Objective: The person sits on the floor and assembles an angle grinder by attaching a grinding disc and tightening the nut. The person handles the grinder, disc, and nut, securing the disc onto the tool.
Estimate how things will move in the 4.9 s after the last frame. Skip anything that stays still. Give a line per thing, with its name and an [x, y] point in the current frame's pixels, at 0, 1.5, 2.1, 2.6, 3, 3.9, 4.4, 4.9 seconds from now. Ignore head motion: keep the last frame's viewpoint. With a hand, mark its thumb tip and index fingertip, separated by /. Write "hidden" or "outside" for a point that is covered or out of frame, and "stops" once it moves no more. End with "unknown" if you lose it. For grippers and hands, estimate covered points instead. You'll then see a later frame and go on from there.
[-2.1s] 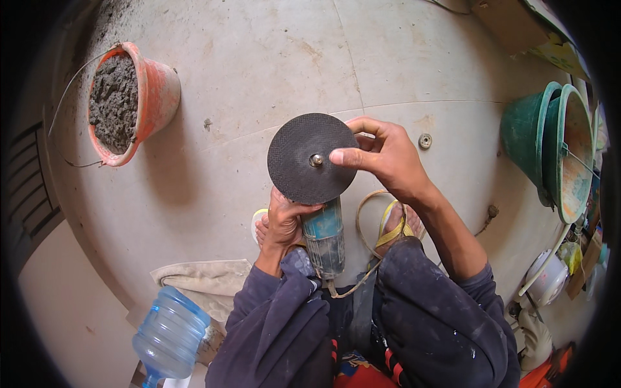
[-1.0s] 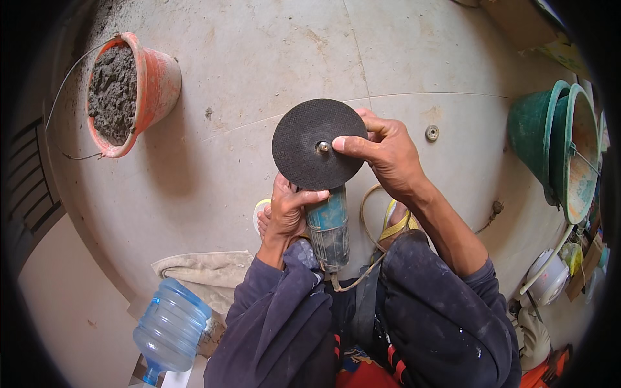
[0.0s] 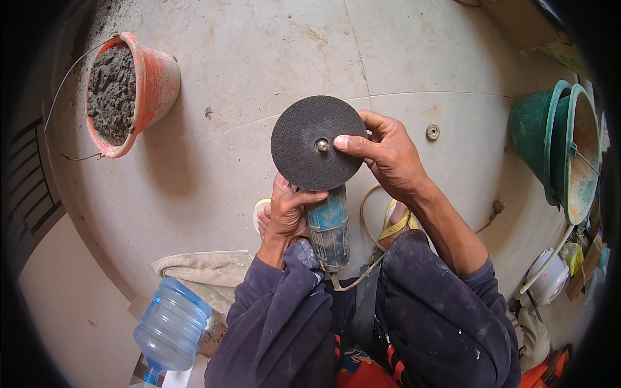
round metal lock nut: [433, 132] [433, 132] [432, 131] [431, 130] [432, 156] [320, 168] [304, 157] [304, 161]
left hand: [324, 194]/[314, 156] [322, 194]/[312, 156] [318, 195]/[307, 159] [316, 193]/[308, 160] [318, 195]/[304, 154] [326, 197]/[309, 146] stops
right hand: [339, 140]/[331, 126] [342, 138]/[334, 129] [409, 112]/[403, 106] [428, 142]/[430, 121] [446, 179]/[426, 135] [333, 178]/[344, 162] [328, 164]/[323, 142] [338, 161]/[317, 144]

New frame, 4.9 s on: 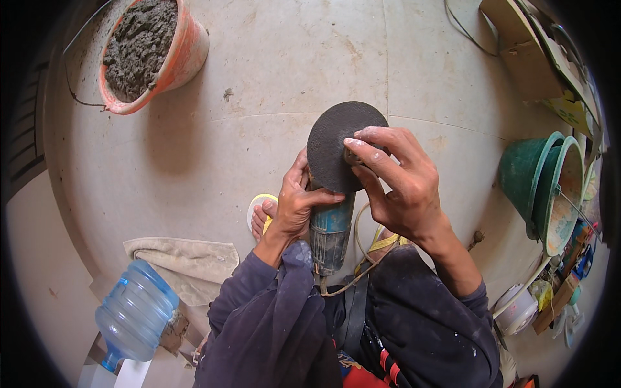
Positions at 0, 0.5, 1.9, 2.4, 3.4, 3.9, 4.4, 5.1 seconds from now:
teal angle grinder: [332, 217] [331, 217] [331, 219] [332, 218] [333, 218] [333, 218] [333, 218] [333, 182]
black grinding disc with orange label: [344, 146] [347, 147] [353, 149] [355, 149] [356, 150] [357, 150] [358, 151] [375, 155]
round metal lock nut: [353, 155] [355, 152] [357, 158] [361, 156] [362, 156] [362, 158] [364, 156] [378, 152]
left hand: [341, 199]/[329, 147] [344, 201]/[327, 142] [347, 200]/[326, 141] [348, 200]/[326, 141] [347, 201]/[326, 141] [347, 201]/[325, 141] [349, 200]/[326, 141] [354, 194]/[326, 138]
right hand: [364, 165]/[355, 145] [364, 167]/[369, 141] [363, 168]/[373, 144] [362, 172]/[378, 143] [372, 172]/[385, 150] [367, 171]/[386, 151] [376, 166]/[389, 149] [377, 167]/[388, 145]

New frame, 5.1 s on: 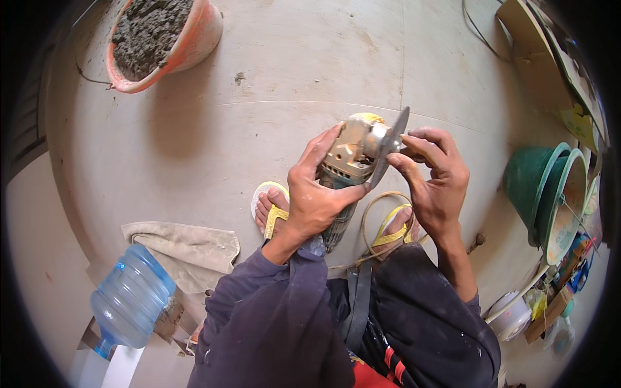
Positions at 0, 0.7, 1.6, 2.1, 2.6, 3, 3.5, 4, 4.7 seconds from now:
teal angle grinder: [345, 173] [360, 168] [344, 176] [341, 211] [336, 196] [328, 187] [323, 186] [328, 195] [325, 197]
black grinding disc with orange label: [389, 148] [412, 157] [387, 143] [370, 157] [366, 161] [364, 169] [356, 162] [372, 170] [364, 195]
round metal lock nut: [398, 145] hidden [391, 150] [379, 161] [376, 170] [380, 170] [370, 164] hidden hidden
left hand: [365, 186]/[341, 128] [368, 188]/[364, 136] [367, 187]/[336, 130] [367, 200]/[339, 145] [362, 205]/[336, 149] [364, 207]/[333, 152] [358, 200]/[321, 152] [360, 210]/[327, 161] [365, 212]/[325, 160]
right hand: [392, 161]/[404, 139] [417, 162]/[410, 149] [399, 166]/[412, 143] [380, 182]/[395, 161] [382, 179]/[384, 160] [380, 178]/[393, 156] [368, 174]/[376, 155] [345, 177]/[378, 160] [345, 208]/[359, 163]

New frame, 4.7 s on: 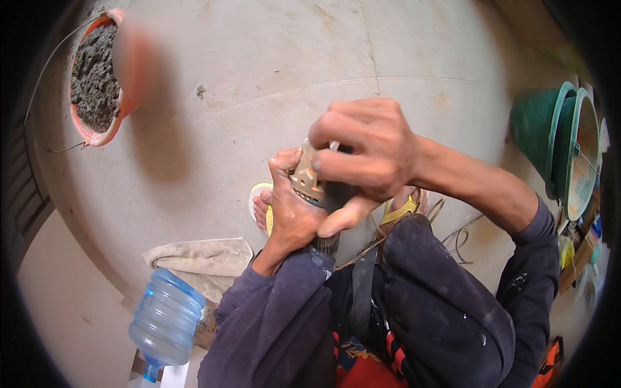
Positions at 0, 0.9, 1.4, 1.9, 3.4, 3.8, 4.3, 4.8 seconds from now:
teal angle grinder: [310, 193] [309, 187] [316, 195] [315, 191] [350, 144] [311, 160] [345, 219] [358, 228]
black grinding disc with orange label: [340, 191] [340, 158] [348, 159] [333, 172] [426, 127] [354, 113] [336, 126] [384, 159]
round metal lock nut: hidden [358, 158] hidden hidden hidden [371, 105] [331, 126] [387, 158]
left hand: [356, 200]/[302, 153] [347, 200]/[298, 153] [351, 199]/[301, 162] [346, 201]/[295, 159] [354, 155]/[324, 131] [362, 164]/[282, 119] [359, 196]/[334, 145] [349, 193]/[328, 142]
right hand: [320, 210]/[327, 156] [316, 176]/[341, 135] [313, 167]/[359, 150] [312, 134]/[343, 142] [426, 122]/[405, 105] [368, 120]/[377, 100] [411, 89]/[388, 91] [420, 114]/[393, 116]

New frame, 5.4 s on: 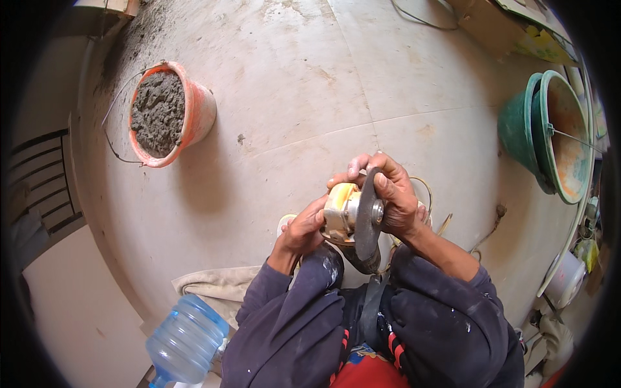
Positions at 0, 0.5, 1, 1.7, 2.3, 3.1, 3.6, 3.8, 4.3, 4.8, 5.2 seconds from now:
teal angle grinder: [345, 231] [342, 232] [341, 247] [328, 252] [337, 264] [330, 261] [327, 243] [316, 231] [316, 230] [306, 232] [324, 236]
black grinding disc with orange label: [368, 213] [373, 216] [362, 237] [331, 247] [343, 260] [334, 246] [342, 233] [341, 229] [325, 213] stops
left hand: [320, 209]/[353, 191] [325, 219]/[357, 202] [324, 251]/[357, 221] [311, 261]/[354, 240] [314, 278]/[363, 241] [309, 272]/[354, 242] [306, 243]/[350, 227] [298, 225]/[336, 219] [298, 224]/[336, 214] [304, 225]/[343, 215] [305, 228]/[347, 212]
right hand: [381, 177]/[368, 179] [382, 184]/[365, 171] [370, 186]/[345, 183] [344, 291]/[327, 218] [368, 251]/[343, 216] [361, 229]/[334, 201] [366, 184]/[342, 175] [373, 177]/[368, 161] [312, 252]/[302, 207] [302, 244]/[307, 228] [311, 241]/[315, 224]

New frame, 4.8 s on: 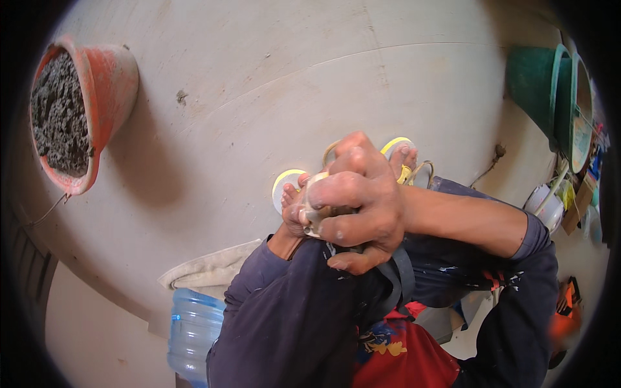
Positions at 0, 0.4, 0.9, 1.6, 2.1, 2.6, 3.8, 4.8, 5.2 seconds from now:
teal angle grinder: [310, 213] [336, 214] [346, 204] [319, 210] [282, 208] [298, 223] [346, 224] [321, 181] [356, 219]
black grinding disc with orange label: [364, 213] [354, 203] [352, 189] [264, 123] [307, 136] [368, 160] [340, 146] [336, 119] [388, 183]
round metal lock nut: hidden hidden hidden [280, 115] [297, 148] hidden [355, 215] [347, 118] hidden
left hand: [311, 211]/[349, 176] [314, 215]/[354, 172] [319, 203]/[359, 159] [219, 149]/[298, 109] [213, 222]/[281, 120] [267, 259]/[287, 152] [234, 186]/[326, 127] [278, 161]/[324, 131] [333, 223]/[357, 169]
right hand: [334, 261]/[334, 234] [346, 254]/[346, 227] [396, 260]/[338, 164] [343, 164]/[290, 128] [322, 175]/[266, 131] [370, 163]/[349, 137] [371, 236]/[363, 193] [334, 115]/[335, 119] [363, 109]/[327, 142]

